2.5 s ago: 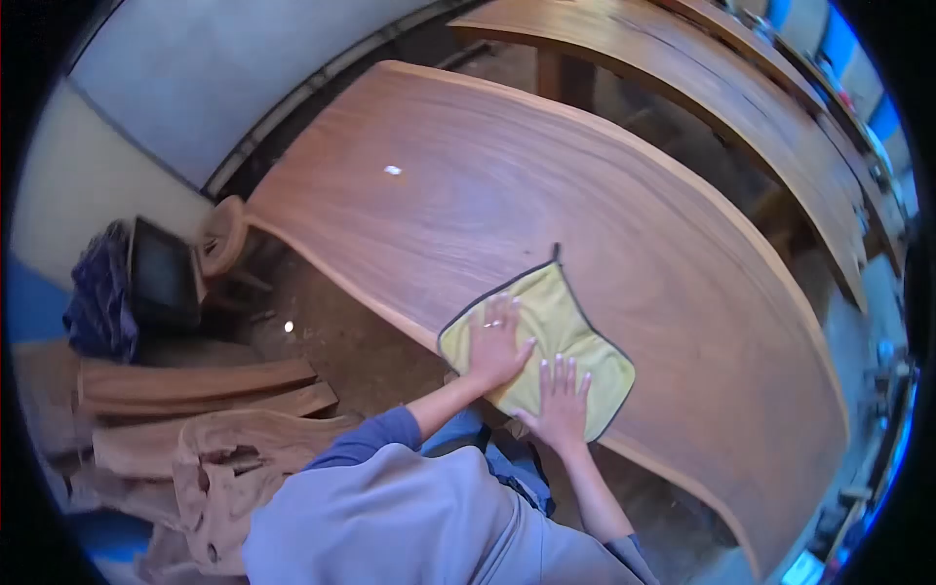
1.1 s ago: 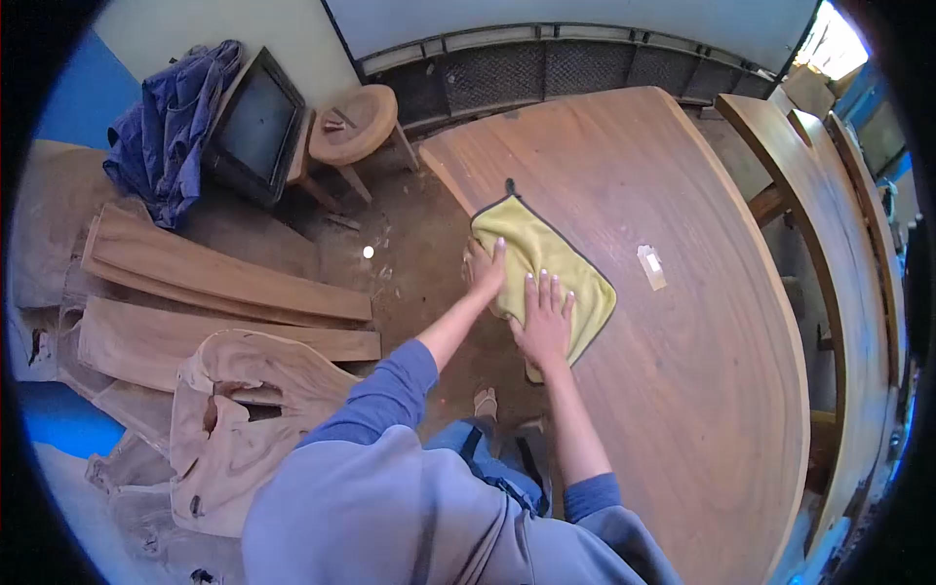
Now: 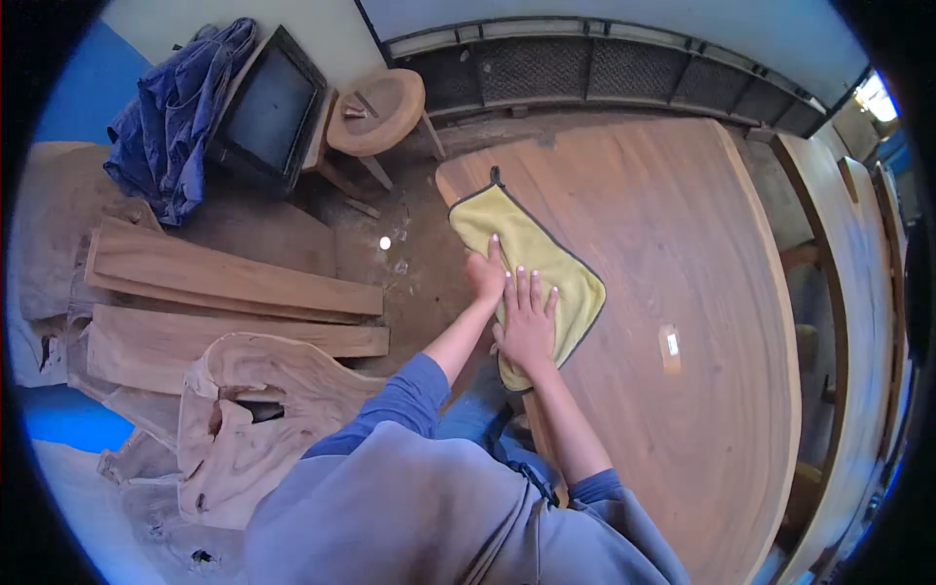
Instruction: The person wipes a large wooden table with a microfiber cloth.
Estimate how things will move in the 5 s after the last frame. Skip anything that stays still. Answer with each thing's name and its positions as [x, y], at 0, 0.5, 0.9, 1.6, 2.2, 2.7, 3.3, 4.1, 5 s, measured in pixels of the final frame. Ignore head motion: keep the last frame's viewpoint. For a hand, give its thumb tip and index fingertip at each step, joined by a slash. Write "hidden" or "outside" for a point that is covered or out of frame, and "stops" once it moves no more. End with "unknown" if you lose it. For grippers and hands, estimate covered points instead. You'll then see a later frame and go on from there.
yellow microfiber cloth: [526, 271] [507, 189] [518, 179] [659, 161] [635, 177] [743, 284] [731, 263] [685, 285] [656, 336]
left hand: [495, 237]/[485, 251] [472, 147]/[452, 159] [499, 128]/[487, 134] [662, 118]/[648, 116] [654, 140]/[658, 128] [774, 267]/[763, 260] [752, 239]/[754, 224] [696, 250]/[698, 216] [665, 305]/[672, 268]
right hand: [498, 326]/[511, 276] [474, 215]/[485, 174] [499, 179]/[512, 153] [655, 151]/[671, 140] [630, 169]/[651, 163] [754, 280]/[772, 283] [726, 266]/[747, 270] [674, 309]/[699, 301] [628, 355]/[664, 344]

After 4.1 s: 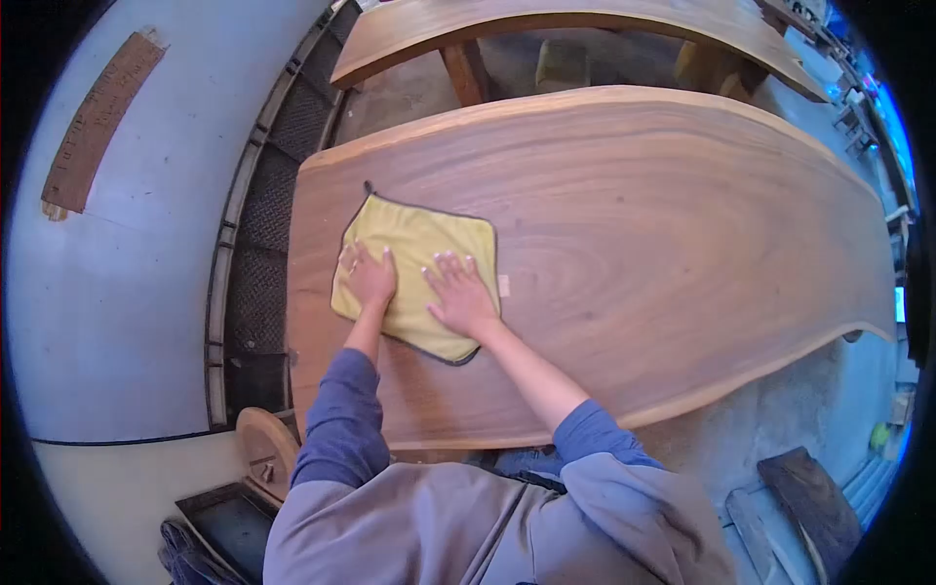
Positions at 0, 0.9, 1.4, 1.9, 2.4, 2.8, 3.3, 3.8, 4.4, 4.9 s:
yellow microfiber cloth: [415, 276] [456, 330] [369, 398] [405, 418] [476, 479] [495, 471] [414, 468] [544, 554] [718, 574] outside
left hand: [387, 251]/[355, 241] [429, 309]/[392, 295] [339, 399]/[310, 397] [359, 415]/[305, 408] [451, 458]/[389, 407] [483, 475]/[420, 434] [376, 459]/[324, 445] [494, 539]/[441, 533] [712, 567]/[693, 562] outside
right hand: [429, 305]/[428, 268] [463, 375]/[462, 328] [387, 429]/[367, 391] [441, 488]/[412, 429] [497, 566]/[494, 509] [542, 525]/[515, 495] [438, 538]/[416, 487] outside/[558, 563] [724, 583]/[743, 563] outside

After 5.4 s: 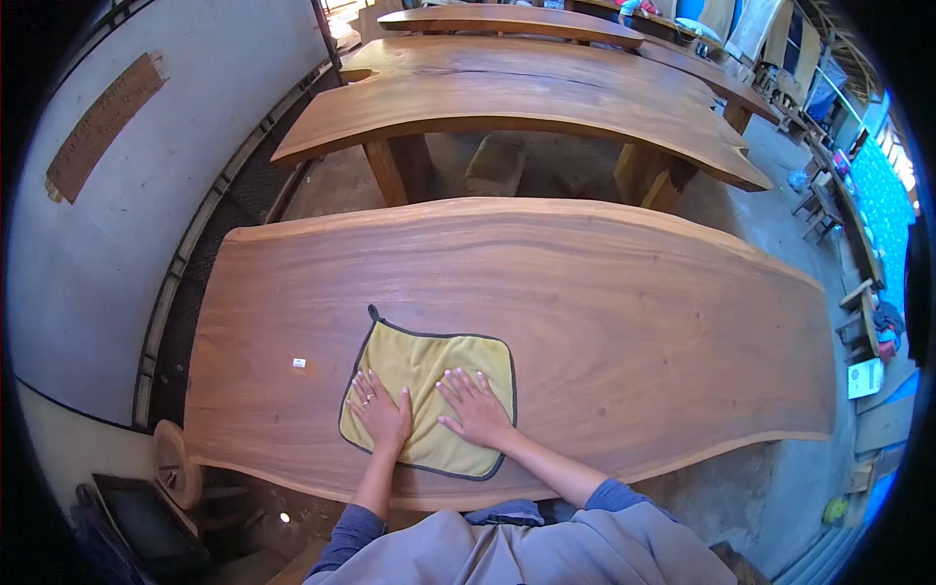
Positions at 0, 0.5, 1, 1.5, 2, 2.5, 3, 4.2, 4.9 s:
yellow microfiber cloth: [429, 398] [404, 304] [386, 207] [401, 185] [461, 189] [448, 217] [443, 246] [416, 248] [438, 254]
left hand: [405, 393]/[368, 372] [383, 298]/[354, 285] [370, 193]/[350, 181] [392, 163]/[380, 164] [463, 176]/[453, 159] [452, 206]/[445, 189] [441, 236]/[428, 217] [399, 254]/[378, 237] [436, 260]/[416, 240]
right hand: [442, 419]/[442, 384] [412, 314]/[415, 288] [390, 213]/[396, 195] [404, 183]/[411, 168] [467, 196]/[479, 183] [442, 230]/[458, 214] [448, 263]/[456, 245] [440, 266]/[426, 247] [442, 293]/[451, 261]

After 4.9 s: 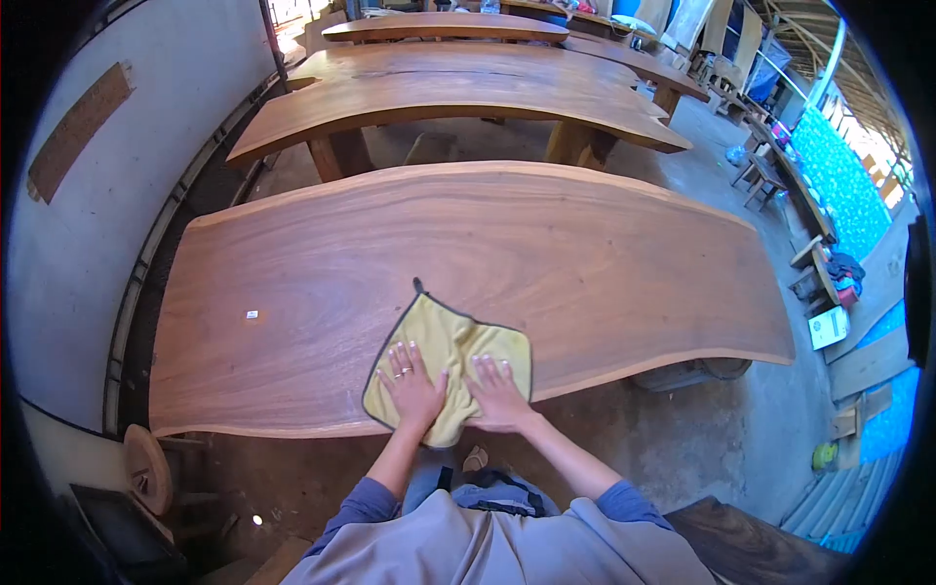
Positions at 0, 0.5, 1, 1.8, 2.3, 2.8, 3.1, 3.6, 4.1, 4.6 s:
yellow microfiber cloth: [446, 366] [441, 413] [417, 337] [409, 241] [480, 220] [526, 211] [529, 212] [498, 222] [404, 282] [399, 283]
right hand: [462, 423]/[465, 373] [462, 424]/[458, 387] [436, 343]/[438, 311] [417, 236]/[425, 212] [483, 205]/[490, 187] [535, 206]/[550, 190] [535, 215]/[548, 198] unknown

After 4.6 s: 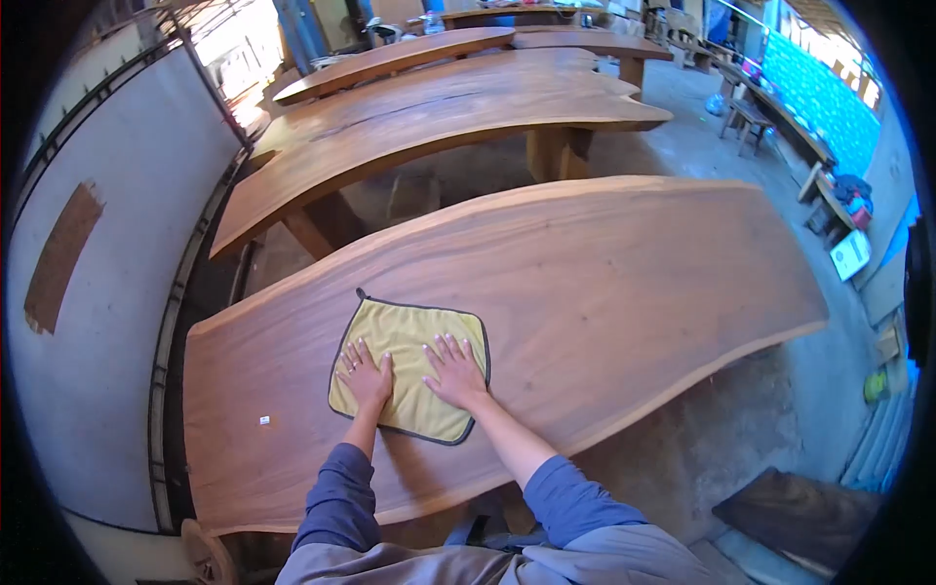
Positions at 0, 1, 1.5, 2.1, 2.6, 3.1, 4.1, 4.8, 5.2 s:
yellow microfiber cloth: [409, 366] [472, 430] [465, 461] [564, 412] [590, 402] [561, 401] [483, 299] [474, 266] [533, 245]
left hand: [389, 357]/[359, 341] [455, 429]/[432, 402] [471, 508]/[413, 468] [532, 454]/[525, 418] [583, 422]/[542, 394] [546, 391]/[492, 371] [469, 284]/[434, 263] [443, 238]/[421, 245] [508, 215]/[491, 227]
right hand: [425, 378]/[427, 345] [485, 473]/[493, 428] [513, 489]/[494, 457] [618, 417]/[595, 397] [620, 430]/[621, 378] [590, 393]/[592, 359] [501, 296]/[512, 266] [488, 273]/[486, 252] [544, 245]/[545, 225]

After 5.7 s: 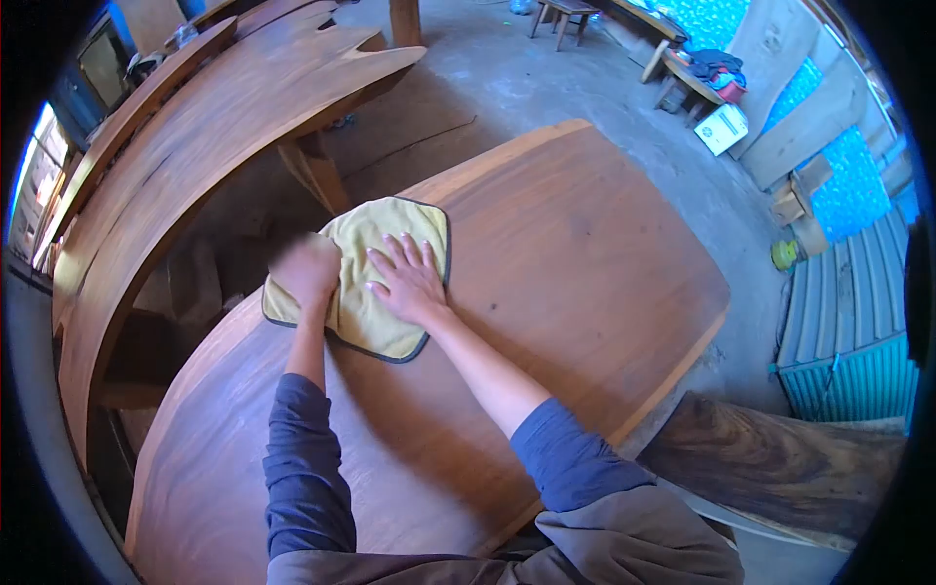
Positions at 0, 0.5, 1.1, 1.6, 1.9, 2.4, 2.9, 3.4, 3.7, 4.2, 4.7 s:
yellow microfiber cloth: [364, 278] [388, 281] [382, 272] [329, 429] [330, 458] [424, 398] [402, 468] [415, 508] [470, 447] [521, 412] [490, 380]
left hand: [328, 243]/[307, 249] [366, 252]/[338, 229] unknown
right hand: [372, 284]/[373, 248] [408, 299]/[415, 262] [403, 295]/[407, 258] [360, 461]/[343, 419] [359, 484]/[337, 447] [454, 424]/[449, 381] [437, 506]/[413, 456] [472, 493]/[435, 492] [533, 423]/[498, 420] [566, 419]/[553, 378] [525, 399]/[523, 358]

